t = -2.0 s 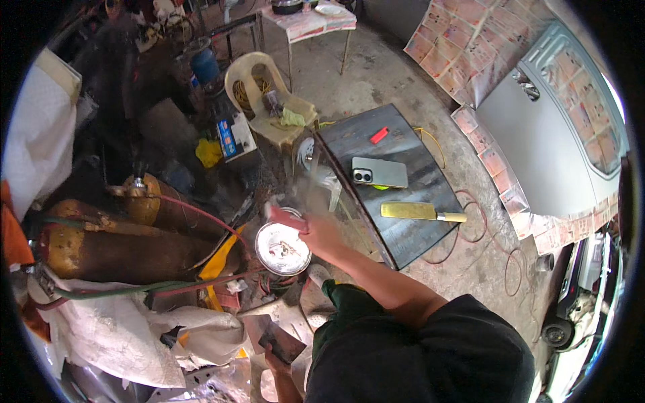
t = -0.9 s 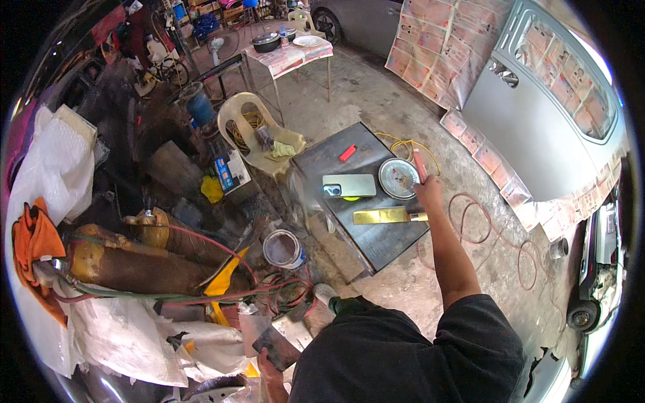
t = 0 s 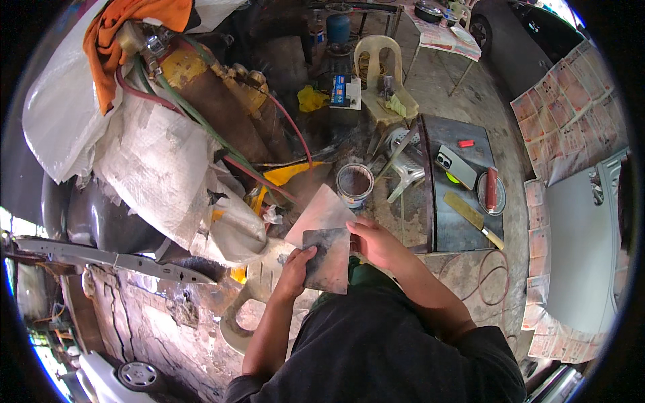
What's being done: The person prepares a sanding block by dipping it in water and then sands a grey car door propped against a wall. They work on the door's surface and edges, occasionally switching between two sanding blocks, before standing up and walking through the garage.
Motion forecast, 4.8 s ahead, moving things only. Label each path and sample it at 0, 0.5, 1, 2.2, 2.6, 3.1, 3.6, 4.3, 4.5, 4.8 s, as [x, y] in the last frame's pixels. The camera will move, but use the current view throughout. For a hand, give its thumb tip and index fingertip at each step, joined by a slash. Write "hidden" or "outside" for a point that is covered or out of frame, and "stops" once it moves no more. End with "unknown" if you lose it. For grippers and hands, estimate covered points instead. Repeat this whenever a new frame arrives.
dark stained metal putty spreader: [326, 260] [293, 261] [281, 273] [297, 285] [294, 265] [328, 217] [439, 241] [492, 357] [494, 364] [496, 365]
light pinkish metal putty spreader: [321, 214] [371, 169] [361, 184] [352, 184] [363, 177] [400, 179] [491, 289] [497, 369] [501, 375] [499, 381]
left hand: [312, 249]/[316, 251] [280, 264]/[284, 257] [279, 281]/[277, 278] [293, 288]/[290, 285] [289, 270]/[291, 269] [324, 222]/[326, 217] [425, 239]/[427, 225] [494, 357]/[495, 344] [497, 363]/[499, 352] [500, 363]/[502, 351]
right hand: [350, 219]/[341, 224] [379, 174]/[378, 167] [361, 188]/[364, 178] [352, 181]/[355, 183] [367, 171]/[369, 166] [417, 185]/[418, 167] [497, 314]/[504, 299] [479, 385]/[492, 375] [484, 392]/[493, 383] [485, 396]/[494, 385]

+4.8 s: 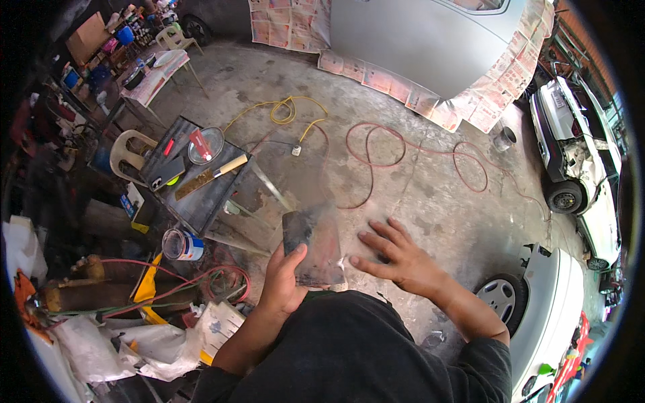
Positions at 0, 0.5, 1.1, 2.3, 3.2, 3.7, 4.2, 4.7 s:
dark stained metal putty spreader: [312, 246] [301, 220] [293, 229] [286, 228] [292, 248] [299, 256] [308, 253] [289, 241]
light pinkish metal putty spreader: [367, 242] [364, 218] [347, 259] [345, 255] [360, 266] [362, 276] [355, 233] [364, 226]
left hand: [300, 243]/[304, 226] [296, 244]/[285, 228] [286, 241]/[273, 220] [289, 249]/[269, 230] [287, 254]/[281, 232] [297, 262]/[291, 237] [299, 255]/[306, 236] [285, 253]/[277, 236]
right hand: [388, 266]/[353, 258] [375, 254]/[345, 235] [355, 289]/[332, 280] [356, 286]/[331, 273] [367, 256]/[365, 244] [362, 261]/[360, 251] [365, 261]/[342, 250] [374, 255]/[346, 241]

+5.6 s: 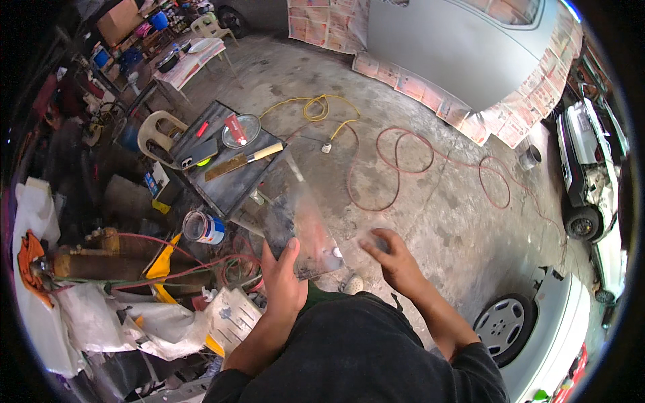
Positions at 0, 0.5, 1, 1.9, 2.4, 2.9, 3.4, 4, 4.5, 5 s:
red hardener tube: [236, 129] [236, 129] [233, 129] [262, 160] [391, 247] [402, 272] [377, 273] [374, 274] [377, 255] [375, 251]
dark stained metal putty spreader: [301, 235] [274, 241] [194, 245] [210, 221] [304, 221] [336, 233] [334, 231] [344, 236] [349, 230] [344, 221]
light pinkish metal putty spreader: [371, 247] [265, 188] [182, 221] [204, 192] [315, 180] [349, 188] [339, 187] [351, 193] [354, 188] [351, 180]
left hand: [295, 242]/[285, 221] [265, 246]/[269, 231] [190, 254]/[189, 242] [203, 227]/[207, 218] [296, 227]/[299, 212] [327, 240]/[327, 219] [326, 241]/[327, 227] [337, 249]/[336, 234] [339, 244]/[340, 229] [339, 232]/[338, 219]
right hand: [381, 255]/[363, 240] [303, 179]/[282, 183] [237, 132]/[243, 124] [258, 155]/[264, 145] [408, 225]/[380, 220] [422, 244]/[407, 243] [373, 253]/[369, 250] [369, 257]/[365, 259] [367, 254]/[363, 254] [365, 252]/[360, 249]

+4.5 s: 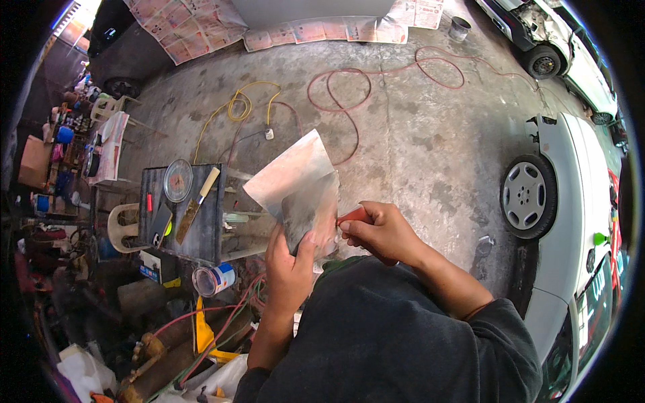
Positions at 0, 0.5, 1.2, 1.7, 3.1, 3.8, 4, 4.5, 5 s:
red hardener tube: [356, 219] [352, 215] [346, 218] [346, 223] [183, 214] [176, 177] stops
dark stained metal putty spreader: [310, 216] [300, 210] [299, 211] [307, 215] [193, 311] [197, 290] [216, 270] [269, 190] [398, 133]
light pinkish metal putty spreader: [288, 172] [280, 166] [280, 167] [287, 172] [170, 299] [173, 264] [194, 228] [342, 170] [457, 180]
left hand: [309, 235]/[302, 219] [301, 224]/[294, 210] [299, 224]/[291, 211] [306, 230]/[299, 215] [195, 317]/[190, 310] [195, 298]/[194, 287] [209, 277]/[212, 264] [264, 204]/[265, 191] [397, 148]/[382, 139]
right hand: [344, 225]/[342, 225] [342, 223]/[337, 223] [340, 229]/[335, 227] [340, 234]/[340, 231] [194, 222]/[199, 211] [173, 231]/[181, 238] [205, 218]/[205, 225] [355, 208]/[315, 190] [457, 206]/[443, 188]

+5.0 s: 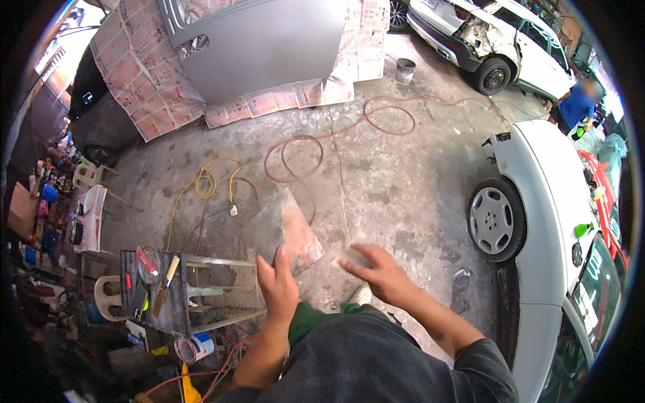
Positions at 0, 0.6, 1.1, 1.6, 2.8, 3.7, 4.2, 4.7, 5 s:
dark stained metal putty spreader: [285, 234] [288, 230] [270, 220] [265, 235] [273, 228] [274, 220] [281, 229] stops
light pinkish metal putty spreader: [355, 260] [349, 231] [316, 244] [335, 227] [330, 230] [313, 248] [343, 227] [320, 253] [308, 244]
left hand: [282, 250]/[275, 240] [283, 236]/[281, 224] [268, 229]/[263, 220] [261, 241]/[255, 226] [268, 235]/[264, 219] [271, 231]/[264, 214] [274, 237]/[265, 217] [279, 235]/[270, 222] [272, 230]/[274, 220]
right hand: [360, 282]/[336, 272] [354, 264]/[328, 250] [325, 279]/[297, 267] [345, 257]/[311, 244] [342, 262]/[313, 248] [328, 275]/[297, 262] [345, 265]/[315, 251] [334, 281]/[305, 274] [330, 273]/[297, 263]

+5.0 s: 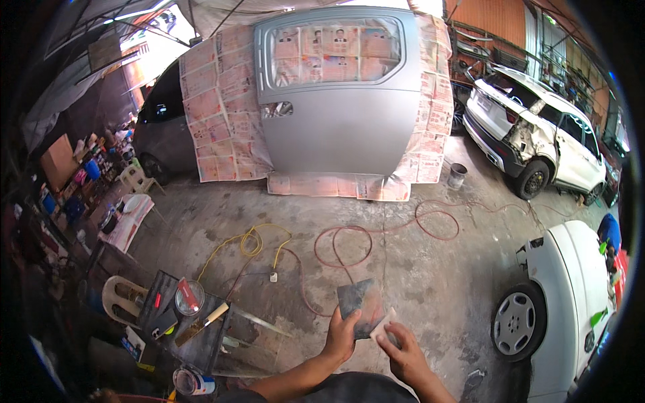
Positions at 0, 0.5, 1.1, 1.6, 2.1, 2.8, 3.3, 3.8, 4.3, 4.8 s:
dark stained metal putty spreader: [361, 308] [358, 313] [361, 301] [361, 314] [366, 309] [358, 319] [376, 313] [408, 310] [422, 282] [405, 191]
light pinkish metal putty spreader: [385, 326] [403, 315] [396, 330] [403, 323] [392, 330] [402, 328] [401, 328] [433, 334] [460, 300] [435, 212]
left hand: [357, 310]/[357, 302] [351, 318]/[348, 306] [357, 312]/[351, 300] [359, 319]/[359, 306] [364, 317]/[357, 303] [355, 322]/[353, 308] [375, 322]/[367, 309] [408, 314]/[406, 302] [423, 283]/[421, 275] [406, 191]/[406, 191]
right hand: [394, 352]/[375, 339] [407, 341]/[388, 331] [399, 353]/[384, 341] [405, 348]/[387, 339] [391, 358]/[375, 347] [400, 356]/[385, 343] [402, 353]/[386, 343] [433, 356]/[427, 345] [465, 294]/[465, 290] [435, 203]/[433, 206]

